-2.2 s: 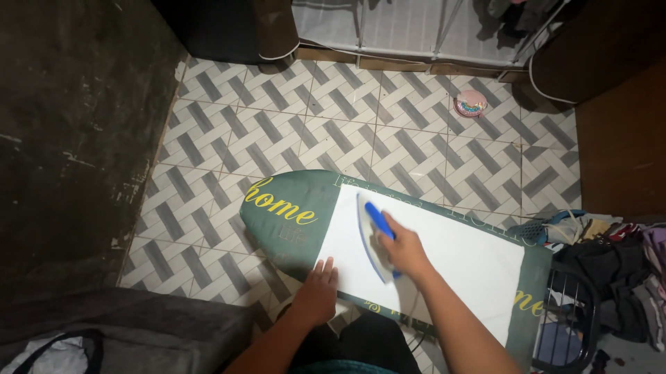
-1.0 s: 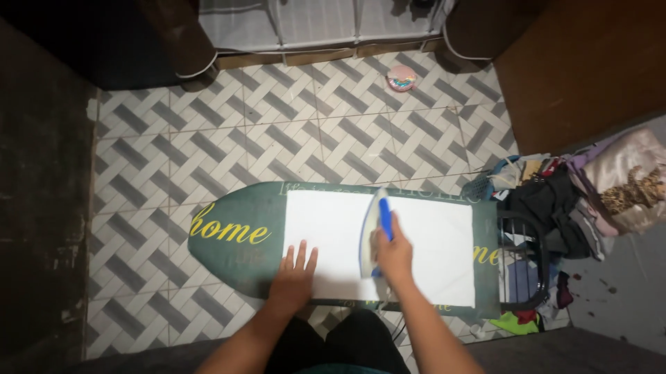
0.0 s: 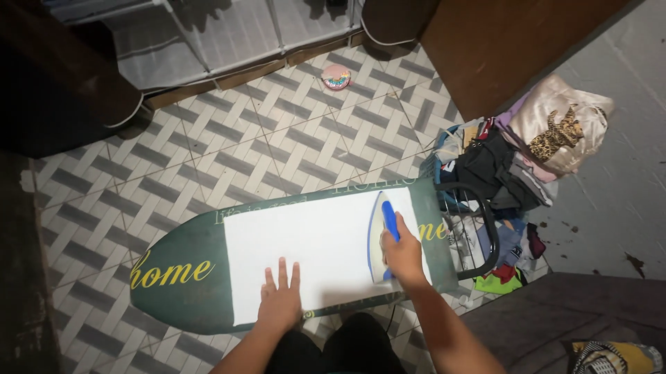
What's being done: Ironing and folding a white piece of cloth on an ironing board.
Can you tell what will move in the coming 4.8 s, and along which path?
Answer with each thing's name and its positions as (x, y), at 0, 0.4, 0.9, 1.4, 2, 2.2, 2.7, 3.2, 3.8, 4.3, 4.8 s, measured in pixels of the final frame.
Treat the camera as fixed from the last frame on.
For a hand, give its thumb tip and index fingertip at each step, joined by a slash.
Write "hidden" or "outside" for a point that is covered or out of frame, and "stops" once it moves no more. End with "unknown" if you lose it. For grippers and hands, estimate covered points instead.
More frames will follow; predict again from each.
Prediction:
blue and white clothes iron: (384, 237) (402, 238) (353, 269) (346, 279) (419, 283) (412, 283) (438, 258) (412, 260) (403, 265) (387, 255) (388, 267)
left hand: (290, 307)/(294, 263) (304, 316)/(295, 267) (289, 308)/(289, 270) (282, 309)/(283, 267) (283, 313)/(278, 269) (300, 313)/(296, 275) (351, 323)/(344, 299) (299, 317)/(295, 315) (293, 323)/(284, 311) (296, 322)/(289, 310) (288, 308)/(284, 312)
right hand: (384, 233)/(394, 213) (404, 235)/(414, 215) (358, 267)/(371, 244) (355, 277)/(369, 261) (425, 282)/(438, 268) (413, 283)/(426, 266) (441, 252)/(450, 231) (414, 259)/(419, 234) (405, 260)/(410, 237) (385, 253)/(389, 229) (389, 261)/(394, 237)

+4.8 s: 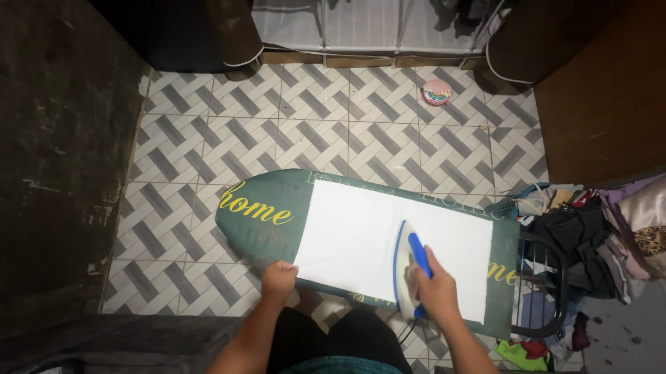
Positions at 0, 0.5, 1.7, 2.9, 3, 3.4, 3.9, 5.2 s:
blue and white clothes iron: (411, 269) (397, 270) (362, 226) (316, 231) (316, 220) (297, 243) (292, 257) (437, 275)
left hand: (298, 266)/(293, 268) (297, 273)/(296, 277) (305, 263)/(300, 265) (298, 272)/(300, 276) (299, 272)/(301, 276) (271, 275)/(276, 276) (249, 283)/(254, 281) (333, 270)/(333, 259)
right hand: (416, 264)/(428, 245) (399, 270)/(411, 250) (364, 224)/(376, 206) (320, 226)/(331, 202) (318, 215)/(331, 195) (301, 238)/(310, 215) (298, 258)/(302, 231) (438, 277)/(455, 264)

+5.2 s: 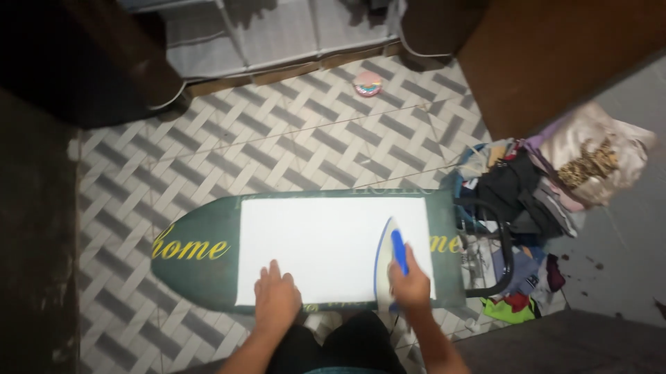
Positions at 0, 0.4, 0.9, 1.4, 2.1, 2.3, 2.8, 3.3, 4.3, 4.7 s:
blue and white clothes iron: (391, 263) (422, 277) (392, 261) (442, 244) (475, 245) (480, 236) (491, 236) stops
white cloth: (335, 250) (335, 250) (335, 250) (335, 250) (335, 250) (335, 250) (335, 250) (340, 244) (244, 278) (237, 276)
left hand: (295, 288)/(293, 277) (329, 288)/(326, 282) (334, 289)/(331, 287) (353, 286)/(348, 278) (305, 250)/(302, 235) (266, 253)/(253, 243) (400, 296)/(403, 292) (444, 290)/(436, 294) (255, 316)/(253, 315) (249, 314)/(249, 316)
right hand: (393, 264)/(408, 246) (427, 278)/(441, 263) (399, 260)/(409, 239) (447, 235)/(457, 221) (483, 241)/(490, 226) (475, 229)/(487, 214) (429, 212)/(440, 205) (426, 196)/(433, 194) (251, 218)/(254, 217) (251, 216)/(254, 213)

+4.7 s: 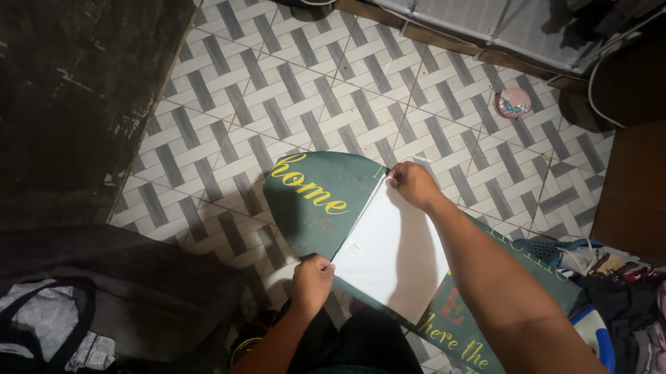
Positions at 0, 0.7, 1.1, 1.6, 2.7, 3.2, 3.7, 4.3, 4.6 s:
blue and white clothes iron: (591, 343) (591, 343) (591, 343) (544, 335) (439, 290) (437, 269) (442, 275) (433, 290) (453, 260)
white cloth: (392, 245) (410, 254) (412, 243) stops
left hand: (334, 265)/(330, 265) (350, 271)/(346, 272) (381, 286)/(388, 251) (385, 281)/(396, 250) (392, 232)/(408, 211) (359, 261)/(371, 245) (360, 260)/(373, 240) stops
right hand: (390, 180)/(392, 178) (412, 246)/(428, 220) (408, 299)/(431, 275) (557, 332)/(582, 340) (443, 290)/(459, 271) (440, 266)/(462, 253) (448, 269)/(467, 256) (434, 291)/(453, 277) (460, 259)/(479, 246)

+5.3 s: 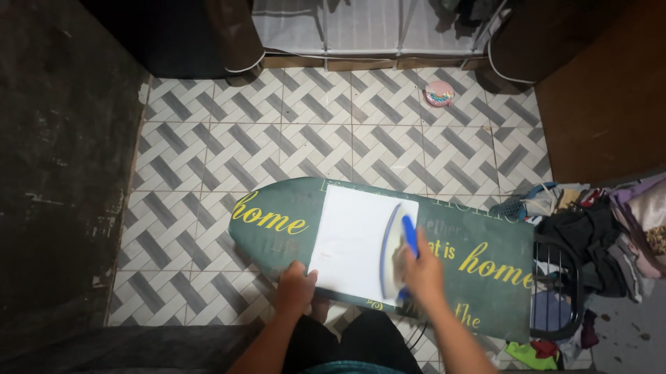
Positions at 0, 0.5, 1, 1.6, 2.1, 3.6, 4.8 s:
blue and white clothes iron: (399, 252) (369, 252) (347, 238) (331, 227) (360, 276) (454, 246) (573, 301)
left hand: (314, 273)/(302, 270) (314, 277)/(307, 279) (313, 278)/(310, 278) (313, 281)/(310, 280) (280, 283)/(285, 279) (348, 280)/(345, 274) (472, 284)/(478, 259)
right hand: (407, 249)/(419, 228) (373, 247)/(385, 225) (347, 232)/(356, 208) (333, 222)/(339, 198) (370, 285)/(357, 258) (455, 239)/(467, 221) (524, 293)/(521, 273)

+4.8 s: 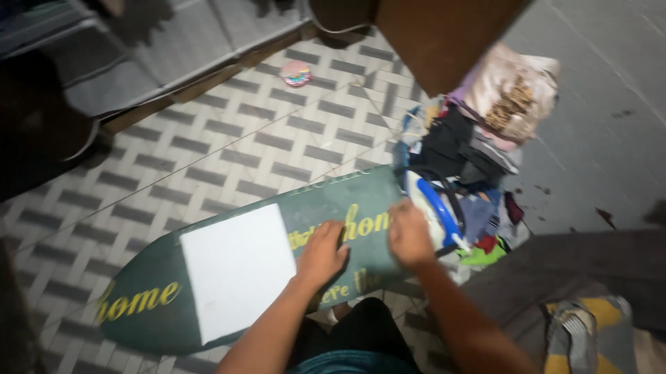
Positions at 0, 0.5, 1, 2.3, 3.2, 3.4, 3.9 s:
white cloth: (241, 272) (241, 272) (253, 265) (256, 272) (259, 269) (255, 268) (242, 270)
left hand: (346, 248)/(341, 223) (228, 336)/(227, 321) (226, 328)/(228, 322) (215, 268)/(212, 269) (217, 270)/(214, 269) (210, 270)/(207, 268) (224, 288)/(200, 282)
right hand: (398, 227)/(388, 211) (312, 299)/(294, 284) (318, 296)/(308, 284) (294, 245)/(290, 230) (301, 242)/(311, 241) (299, 234)/(308, 233) (301, 255)/(313, 247)

